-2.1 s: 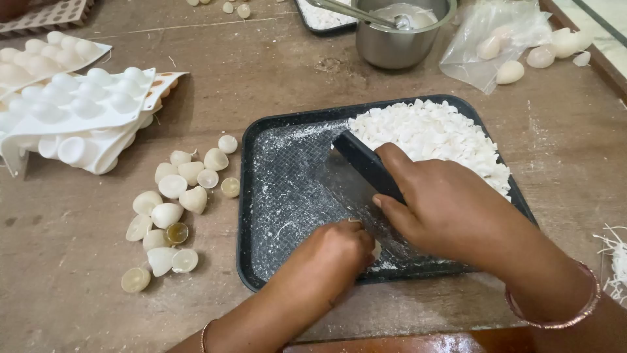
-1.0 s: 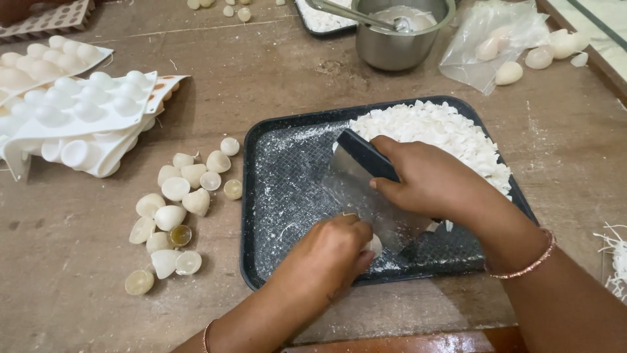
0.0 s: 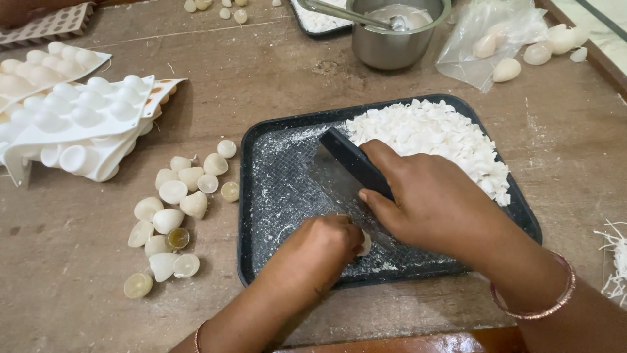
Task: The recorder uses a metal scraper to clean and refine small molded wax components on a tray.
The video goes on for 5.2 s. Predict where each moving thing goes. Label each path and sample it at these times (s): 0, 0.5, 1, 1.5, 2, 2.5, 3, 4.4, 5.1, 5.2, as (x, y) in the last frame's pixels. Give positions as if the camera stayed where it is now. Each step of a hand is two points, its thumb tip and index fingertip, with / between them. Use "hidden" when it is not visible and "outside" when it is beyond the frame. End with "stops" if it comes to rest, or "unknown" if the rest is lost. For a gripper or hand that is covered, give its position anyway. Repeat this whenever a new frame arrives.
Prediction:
metal scraper with black handle: (353, 183) (342, 181) (347, 182) (363, 171) (351, 181) (366, 194) (355, 192) (354, 177) (365, 189) (372, 187)
left hand: (345, 254)/(357, 250) (328, 252)/(345, 248) (356, 242)/(351, 253) (367, 249)/(352, 256) (350, 251)/(353, 256) (347, 253)/(358, 254) (342, 251)/(355, 253) (348, 245)/(349, 247) (357, 245)/(352, 245) (358, 246)/(360, 236)
right hand: (362, 198)/(367, 152) (354, 192)/(356, 161) (357, 186)/(359, 162) (367, 175)/(368, 145) (360, 199)/(366, 160) (370, 206)/(375, 172) (360, 199)/(363, 179) (362, 191)/(372, 153) (361, 188)/(369, 169) (369, 180)/(374, 163)

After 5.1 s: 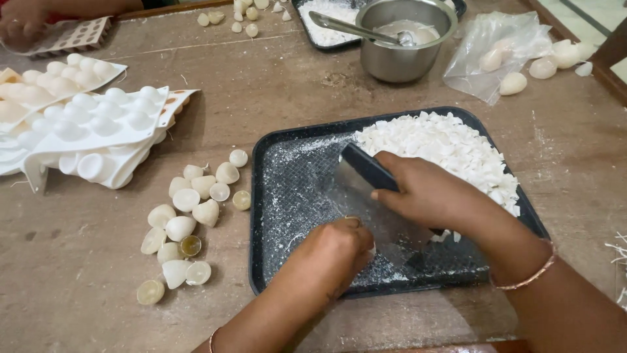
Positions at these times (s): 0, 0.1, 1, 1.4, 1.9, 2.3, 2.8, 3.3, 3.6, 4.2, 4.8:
metal scraper with black handle: (376, 199) (383, 198) (384, 195) (371, 186) (369, 184) (367, 190) (367, 206) (362, 202) (376, 203) (376, 184) (362, 190)
small white molded wax piece: (372, 250) (369, 249) (362, 247) (371, 252) (370, 253) (375, 254) (377, 255) (374, 255) (375, 257) (356, 248) (364, 248)
left hand: (368, 255)/(363, 255) (370, 256)/(372, 246) (362, 259)/(363, 233) (372, 256)/(370, 250) (373, 263)/(370, 247) (375, 261)/(367, 259) (374, 262)/(371, 260) (372, 257)/(365, 253) (373, 260)/(364, 255) (356, 265)/(343, 252) (364, 259)/(348, 256)
right hand: (372, 198)/(380, 179) (381, 191)/(385, 174) (382, 194)/(389, 168) (373, 195)/(382, 169) (374, 193)/(381, 165) (374, 200)/(381, 169) (387, 234)/(388, 195) (373, 222)/(380, 184) (382, 214)/(391, 184) (378, 192)/(397, 172) (368, 199)/(384, 168)

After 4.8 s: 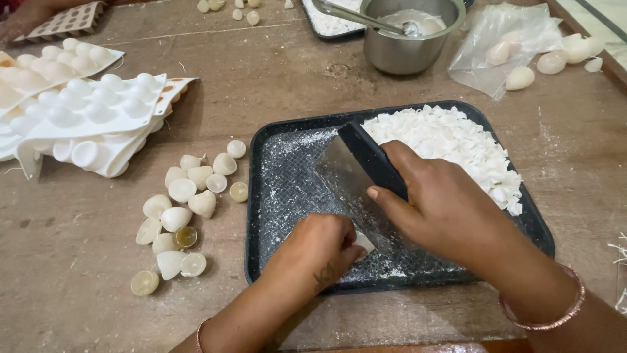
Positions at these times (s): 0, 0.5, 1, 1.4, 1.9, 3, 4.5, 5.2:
metal scraper with black handle: (362, 184) (361, 187) (353, 196) (374, 191) (362, 192) (370, 185) (376, 182) (364, 193)
left hand: (362, 255)/(346, 251) (364, 256)/(348, 249) (363, 263)/(348, 259) (372, 269)/(345, 255) (369, 265)/(350, 254) (370, 258)/(357, 252) stops
right hand: (368, 193)/(386, 162) (366, 199)/(383, 165) (370, 217)/(382, 185) (379, 201)/(395, 173) (367, 209)/(379, 174) (376, 199)/(394, 173) (385, 195)/(401, 177) (370, 206)/(386, 175)

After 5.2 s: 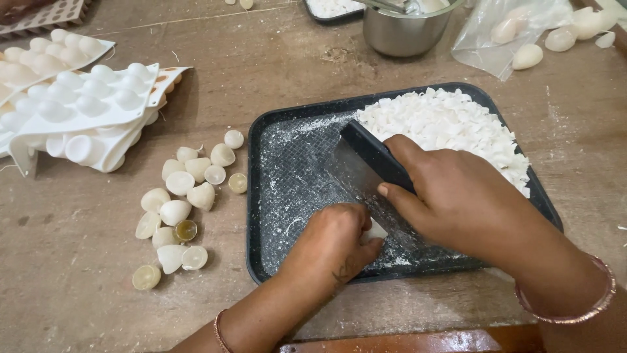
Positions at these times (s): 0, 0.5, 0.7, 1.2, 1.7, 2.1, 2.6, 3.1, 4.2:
metal scraper with black handle: (372, 178) (359, 187) (344, 182) (383, 162) (369, 174) (370, 175) (388, 168) (370, 168) (400, 164)
small white molded wax piece: (375, 231) (375, 234) (376, 233) (378, 230) (374, 241) (381, 244) stops
left hand: (380, 246)/(363, 238) (374, 248)/(367, 247) (354, 242)/(359, 246) (370, 248)/(372, 233) (367, 249)/(378, 227) (350, 257)/(369, 247) (381, 251)/(368, 245) (378, 248)/(368, 245) (375, 250)/(377, 239)
right hand: (379, 192)/(394, 160) (376, 216)/(378, 173) (364, 210)/(362, 175) (386, 171)/(407, 144) (374, 186)/(392, 162) (378, 179)/(391, 163) (388, 163)/(402, 146) (378, 166)/(391, 145) (402, 157)/(419, 142)

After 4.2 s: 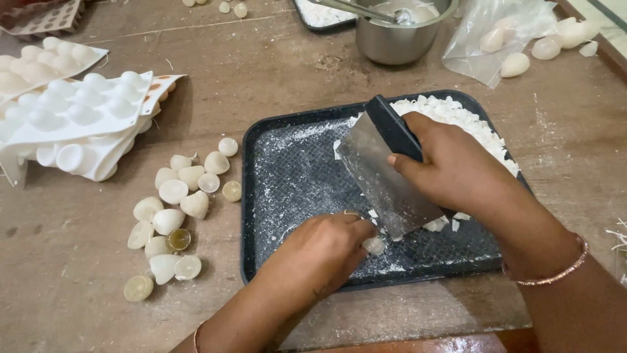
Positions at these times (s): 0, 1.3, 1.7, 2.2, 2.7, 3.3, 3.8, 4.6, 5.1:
metal scraper with black handle: (386, 169) (367, 170) (363, 172) (338, 176) (342, 182) (376, 166) (362, 177) (357, 179) (360, 184)
left hand: (364, 253)/(366, 243) (367, 252)/(354, 255) (348, 259)/(361, 255) (340, 256)/(358, 254) (366, 265)/(357, 258) (374, 270)/(357, 249) (334, 269)/(353, 263) (336, 266)/(351, 264) (349, 262)/(356, 260)
right hand: (387, 162)/(404, 147) (371, 162)/(388, 149) (367, 173)/(379, 151) (351, 188)/(357, 154) (350, 187)/(357, 165) (375, 161)/(390, 148) (364, 178)/(370, 153) (361, 178)/(364, 158) (365, 189)/(378, 169)

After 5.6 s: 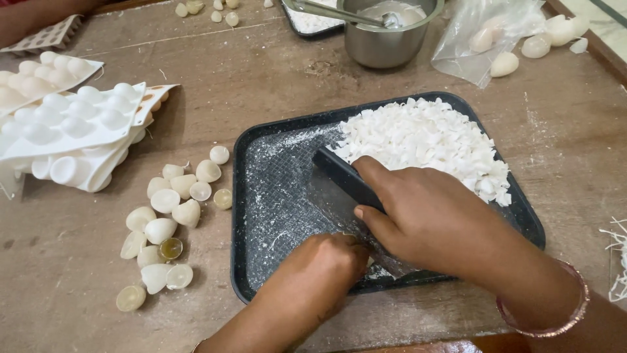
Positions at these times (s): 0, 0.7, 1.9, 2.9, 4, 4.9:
metal scraper with black handle: (351, 200) (336, 201) (357, 193) (357, 180) (338, 183) (368, 175)
small white molded wax piece: (369, 262) hidden (366, 263) (356, 247) stops
left hand: (340, 276)/(356, 269) (341, 275)/(356, 269) (355, 272)/(355, 265) (355, 257)/(349, 249) (330, 266)/(349, 258) (364, 262)/(350, 253)
right hand: (362, 217)/(367, 180) (342, 215)/(352, 188) (362, 193)/(365, 162) (361, 182)/(367, 155) (347, 191)/(356, 163) (365, 167)/(377, 149)

